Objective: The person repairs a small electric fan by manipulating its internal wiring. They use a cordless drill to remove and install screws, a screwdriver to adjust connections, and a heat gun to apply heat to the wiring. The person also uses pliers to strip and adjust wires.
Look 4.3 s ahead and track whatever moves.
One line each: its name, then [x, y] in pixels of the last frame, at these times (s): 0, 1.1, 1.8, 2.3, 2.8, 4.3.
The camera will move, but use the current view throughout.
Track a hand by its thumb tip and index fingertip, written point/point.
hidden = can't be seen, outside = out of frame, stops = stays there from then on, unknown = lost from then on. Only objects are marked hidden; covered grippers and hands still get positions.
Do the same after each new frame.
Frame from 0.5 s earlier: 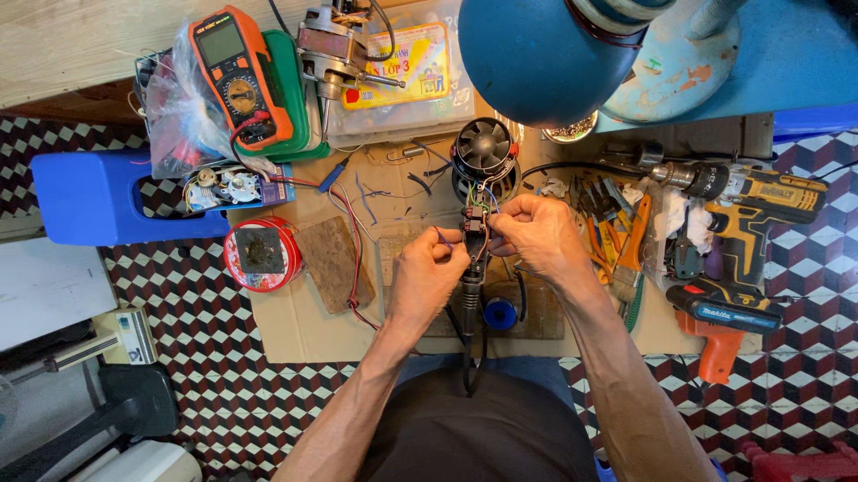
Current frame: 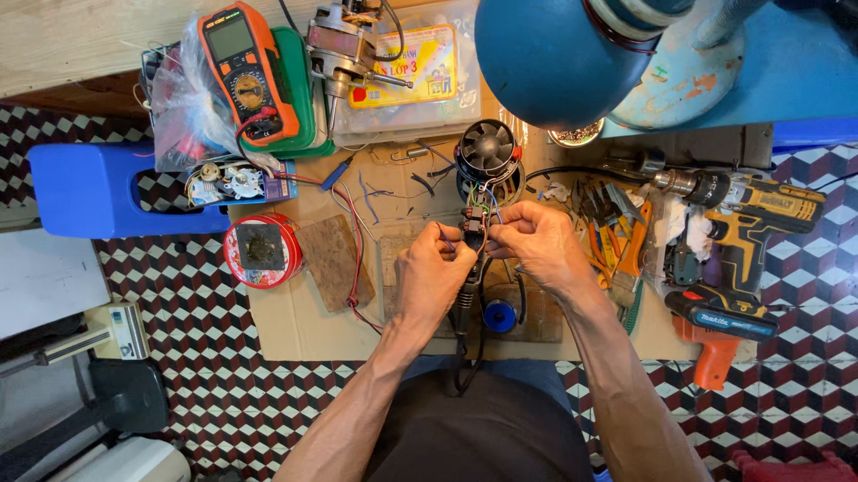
opened hair dryer body with fan and wiring: [480, 204] [477, 193] [468, 184] [485, 183] [494, 198] [494, 198]
black plastic hair dryer casing half: hidden outside outside outside outside [857, 160]
left hand: [464, 245]/[456, 238] [501, 239]/[479, 229] [488, 227]/[477, 216] [444, 231]/[454, 220] [469, 233]/[477, 218] [678, 303]/[680, 272]
right hand: [495, 227]/[493, 224] [508, 227]/[517, 217] [523, 209]/[516, 200] [543, 189]/[525, 203] [576, 277]/[575, 260] [803, 224]/[792, 181]

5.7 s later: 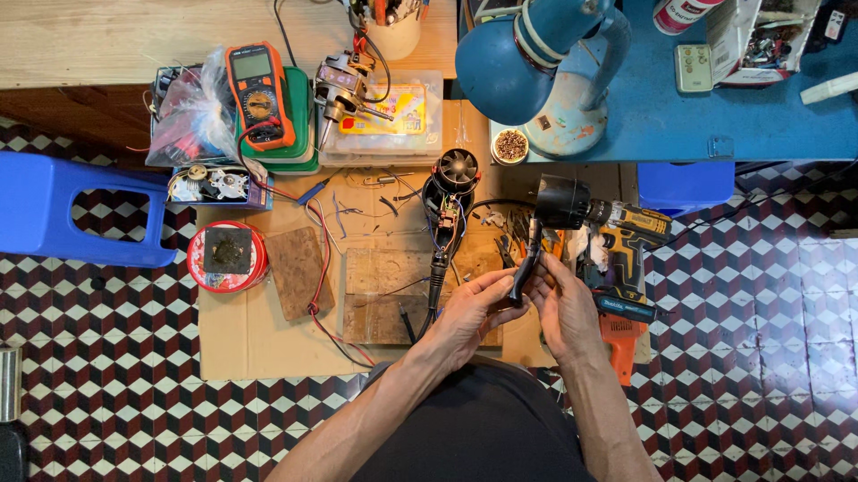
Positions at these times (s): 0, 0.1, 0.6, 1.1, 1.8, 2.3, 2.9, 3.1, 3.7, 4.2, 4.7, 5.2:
black plastic hair dryer casing half: [546, 230] [546, 229] [538, 225] [532, 226] [489, 269] [476, 254] [474, 262] stops
left hand: [507, 279]/[525, 271] [506, 279]/[523, 273] [502, 280]/[517, 275] [499, 283]/[513, 279] [452, 257]/[432, 230] [448, 248]/[441, 228] [449, 249]/[437, 219] [451, 246]/[437, 219] [446, 243]/[441, 224] [442, 243]/[444, 235] [445, 242]/[445, 229] [457, 242]/[453, 224]
right hand: [553, 258]/[538, 256] [549, 257]/[535, 257] [525, 270]/[520, 253] [518, 272]/[518, 250] [476, 305]/[491, 286] [475, 277]/[487, 265] [466, 250]/[463, 245] [463, 245]/[456, 242] [457, 246]/[451, 244] [456, 246]/[451, 245] [491, 244]/[483, 245] [544, 313]/[543, 306]

